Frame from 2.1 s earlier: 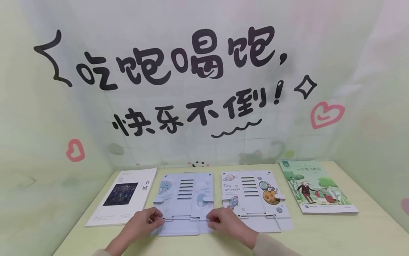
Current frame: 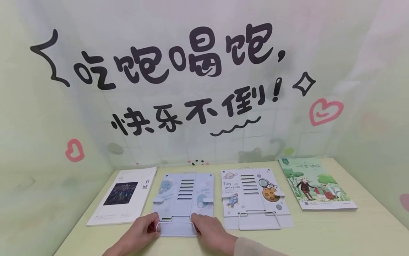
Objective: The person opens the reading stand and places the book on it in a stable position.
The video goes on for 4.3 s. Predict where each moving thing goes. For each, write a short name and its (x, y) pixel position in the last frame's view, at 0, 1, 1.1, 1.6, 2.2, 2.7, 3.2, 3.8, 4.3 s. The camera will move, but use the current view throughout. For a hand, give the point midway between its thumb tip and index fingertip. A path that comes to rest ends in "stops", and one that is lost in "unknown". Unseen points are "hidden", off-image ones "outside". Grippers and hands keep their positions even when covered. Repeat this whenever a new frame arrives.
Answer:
left hand: (153, 232) (151, 192) (151, 190) (153, 188) (154, 191) (153, 189) (150, 186) (146, 186) (147, 170)
right hand: (190, 229) (209, 192) (210, 190) (208, 187) (207, 188) (208, 186) (207, 185) (206, 187) (205, 189)

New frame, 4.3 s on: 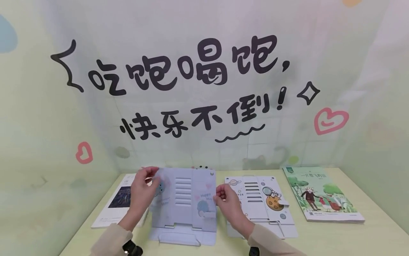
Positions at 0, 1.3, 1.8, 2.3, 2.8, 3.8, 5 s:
light blue reading stand: (183, 205) (178, 215) (172, 223) (169, 230) (170, 230) (179, 214) (178, 215)
left hand: (153, 173) (189, 184) (182, 204) (175, 212) (177, 213) (179, 190) (177, 189)
right hand: (209, 194) (212, 190) (206, 196) (204, 203) (203, 203) (219, 197) (196, 222)

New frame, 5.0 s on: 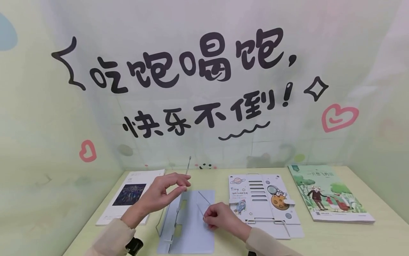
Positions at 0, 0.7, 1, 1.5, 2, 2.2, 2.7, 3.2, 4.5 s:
left hand: (180, 189) (185, 191) (189, 191) (191, 192) (193, 192) (193, 193) (193, 188) (182, 164) (187, 166)
right hand: (199, 221) (201, 227) (201, 226) (201, 227) (202, 227) (201, 227) (200, 226) (182, 236) (178, 231)

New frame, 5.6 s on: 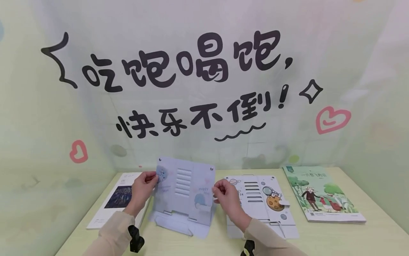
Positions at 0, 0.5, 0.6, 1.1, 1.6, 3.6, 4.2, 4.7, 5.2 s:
light blue reading stand: (183, 194) (184, 190) (185, 188) (186, 186) (183, 188) stops
white book with dark cover picture: (124, 198) (124, 198) (124, 198) (124, 198) (124, 198) (122, 201) (116, 203) (111, 203) (120, 191)
left hand: (151, 175) (150, 176) (151, 176) (151, 175) (138, 180) (91, 205) (80, 211) (75, 214) (88, 201)
right hand: (208, 188) (209, 179) (209, 178) (209, 176) (202, 177) (133, 220) (136, 219) (130, 223) (137, 208)

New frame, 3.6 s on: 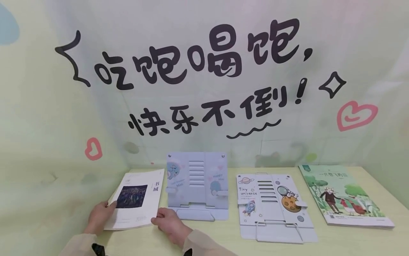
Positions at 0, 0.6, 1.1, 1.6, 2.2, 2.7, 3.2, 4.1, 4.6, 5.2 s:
white book with dark cover picture: (135, 198) (129, 200) (124, 200) (132, 189) (176, 156) (188, 158) (193, 166) (192, 178) stops
left hand: (105, 201) (95, 207) (91, 209) (102, 198) (146, 165) (161, 167) (164, 173) (164, 184) (161, 176) (186, 177)
right hand: (145, 217) (149, 216) (143, 221) (150, 206) (198, 173) (211, 174) (213, 182) (213, 190) (226, 180) (258, 184)

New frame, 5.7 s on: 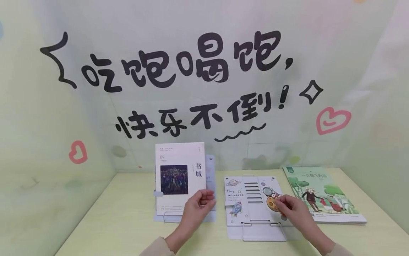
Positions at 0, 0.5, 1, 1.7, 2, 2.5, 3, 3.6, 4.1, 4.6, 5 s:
left hand: (209, 197) (230, 220) (237, 230) (237, 233) (237, 233) (236, 233) (238, 232) (230, 188) (223, 189) (222, 191) (221, 187)
right hand: (268, 202) (277, 221) (276, 227) (276, 228) (277, 231) (278, 234) (279, 235) (283, 194) (280, 195) stops

